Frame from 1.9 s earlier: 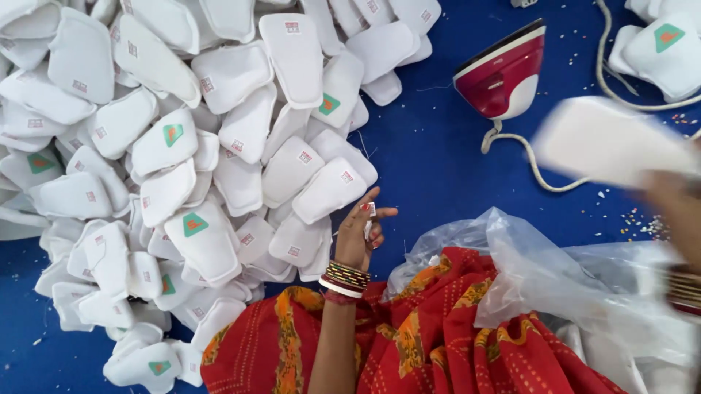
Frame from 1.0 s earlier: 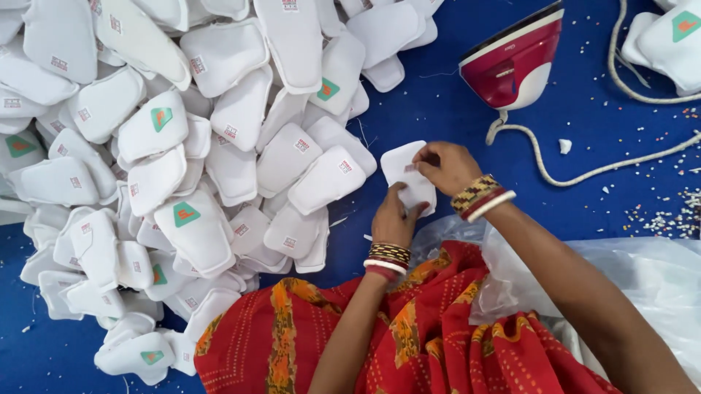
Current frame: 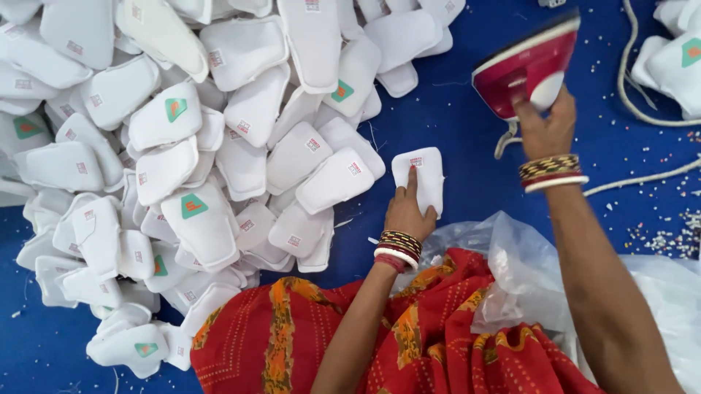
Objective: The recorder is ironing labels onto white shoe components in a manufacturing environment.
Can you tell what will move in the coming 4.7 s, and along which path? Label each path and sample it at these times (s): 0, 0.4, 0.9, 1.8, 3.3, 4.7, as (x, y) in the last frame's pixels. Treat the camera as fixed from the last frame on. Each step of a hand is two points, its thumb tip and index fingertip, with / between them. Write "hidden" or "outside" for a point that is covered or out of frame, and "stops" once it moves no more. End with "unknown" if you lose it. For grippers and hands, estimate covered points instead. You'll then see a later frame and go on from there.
red and white electric iron: (526, 70) (448, 141) (444, 145) (447, 117) (526, 75) (526, 75)
white padded shoe tongue: (418, 181) (410, 187) (426, 184) (429, 178) (96, 71) (96, 71)
white padded shoe tongue: hidden hidden hidden hidden (642, 149) (446, 176)
left hand: (432, 209)/(409, 163) (428, 211)/(405, 166) (431, 202)/(396, 166) (432, 201)/(407, 197) (401, 199)/(419, 168) (449, 192)/(445, 169)
right hand: (517, 101)/(545, 83) (417, 157)/(443, 144) (418, 149)/(443, 134) (418, 122)/(447, 105) (601, 174)/(603, 168) (455, 160)/(446, 161)

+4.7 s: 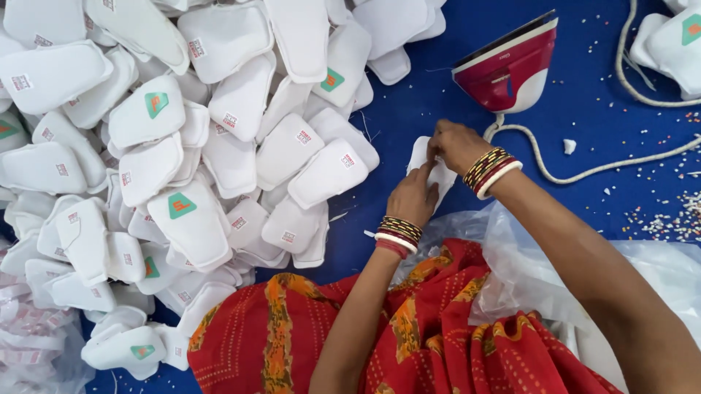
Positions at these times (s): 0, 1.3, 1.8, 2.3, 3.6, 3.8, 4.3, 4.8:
red and white electric iron: (507, 68) (465, 120) (451, 125) (457, 122) (504, 69) stops
white padded shoe tongue: (430, 170) (428, 170) (427, 173) (431, 176) (36, 33) stops
white padded shoe tongue: hidden hidden hidden hidden hidden hidden (427, 166) (416, 180)
left hand: (436, 186)/(431, 162) (428, 188)/(424, 170) (430, 187)/(401, 174) (429, 188)/(400, 183) (395, 184)/(401, 162) (389, 182)/(398, 169) (392, 192)/(391, 164) (396, 194)/(397, 173)
right hand: (442, 152)/(433, 154) (429, 130)/(457, 120) (414, 133)/(444, 123) (419, 135)/(449, 126) unknown

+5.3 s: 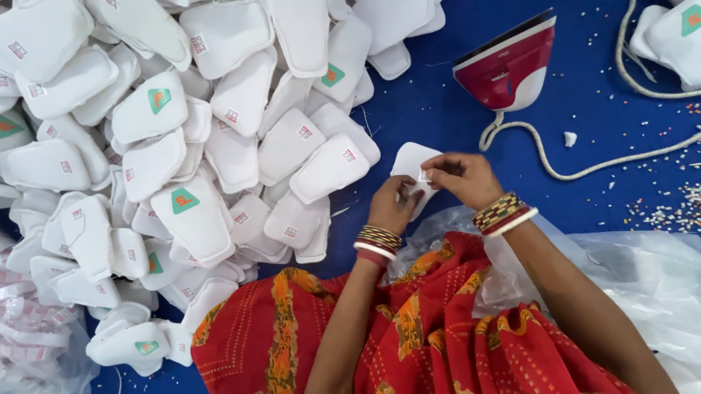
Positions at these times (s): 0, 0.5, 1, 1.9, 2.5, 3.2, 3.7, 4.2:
red and white electric iron: (507, 66) (507, 66) (507, 66) (450, 124) (449, 140) (499, 54) stops
white padded shoe tongue: (416, 177) (419, 168) (422, 167) (418, 170) (420, 179) (275, 112) (103, 34) (103, 34)
bunch of small printed labels: hidden hidden hidden hidden hidden hidden (391, 215) (382, 202)
left hand: (419, 188)/(415, 183) (427, 185)/(421, 157) (425, 186)/(422, 157) (419, 191)/(403, 179) (427, 186)/(392, 174) (177, 104)/(171, 87) (391, 210)/(401, 191) (390, 195)/(396, 174)
right hand: (433, 169)/(425, 167) (425, 148)/(422, 143) (497, 110)/(539, 91) (419, 131)/(447, 123) (417, 149)/(445, 135) (547, 59)/(523, 86) outside unknown

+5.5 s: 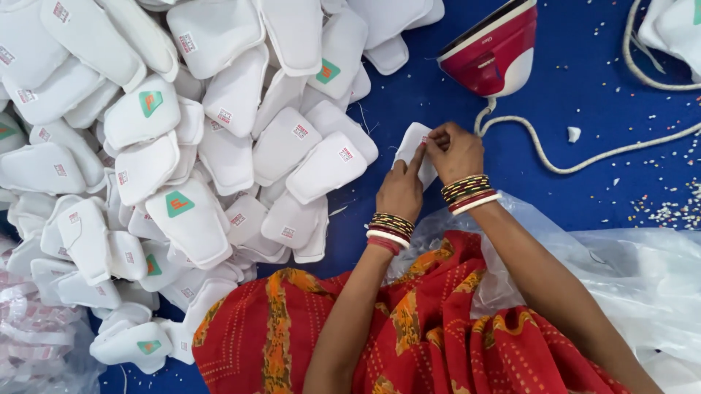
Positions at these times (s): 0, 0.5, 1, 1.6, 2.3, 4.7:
red and white electric iron: (492, 51) (487, 42) (458, 125) (452, 141) (449, 151) (482, 41)
white padded shoe tongue: (416, 155) (417, 154) (407, 159) (413, 168) (410, 172) (38, 69)
left hand: (415, 178)/(422, 143) (413, 179)/(420, 140) (411, 180)/(417, 142) (417, 175)/(401, 164) (420, 174)/(390, 164) (363, 190)/(375, 179)
right hand: (426, 140)/(433, 137) (484, 75)/(503, 58) (420, 138)/(457, 127) (420, 145)/(449, 126) (420, 154)/(443, 133) unknown

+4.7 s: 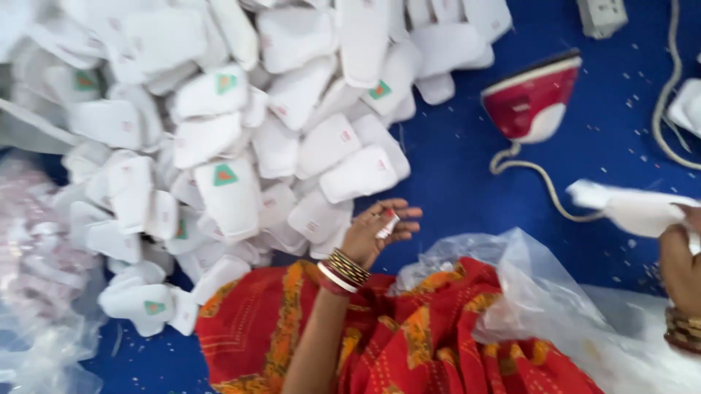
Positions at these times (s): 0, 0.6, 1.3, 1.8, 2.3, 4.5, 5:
white padded shoe tongue: hidden (398, 204) (424, 200) (442, 177) (423, 183) stops
white padded shoe tongue: hidden (438, 200) (471, 208) (462, 198) stops
left hand: (390, 209)/(402, 202) (374, 200)/(391, 218) (422, 205)/(404, 213) (424, 194)/(412, 198) (441, 217)/(438, 193) outside unknown

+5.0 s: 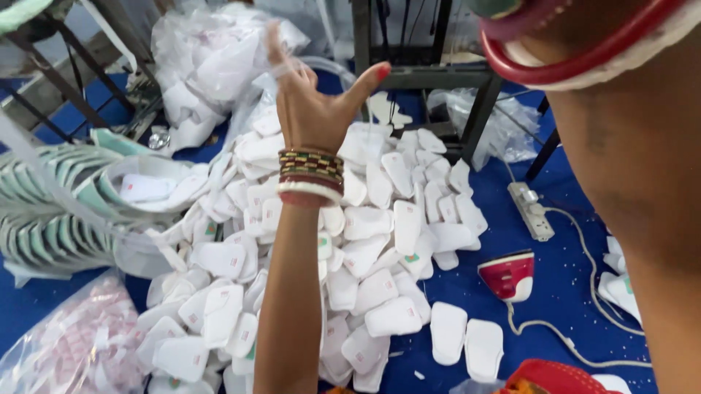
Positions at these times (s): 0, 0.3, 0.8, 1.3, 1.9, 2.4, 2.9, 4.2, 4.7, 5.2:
red and white electric iron: (507, 276) (507, 276) (507, 276) (507, 276) (507, 276) (507, 276) (507, 276) (507, 276) (507, 276) (502, 303)
white charger with cable: (312, 71) (283, 236) (370, 350) (468, 314) (572, 212) (472, 184) (487, 181) hidden hidden hidden
left hand: (376, 67)/(260, 19) (321, 222)/(330, 253) (360, 297)/(382, 300) (391, 385)/(390, 360) (403, 367)/(409, 367) unknown

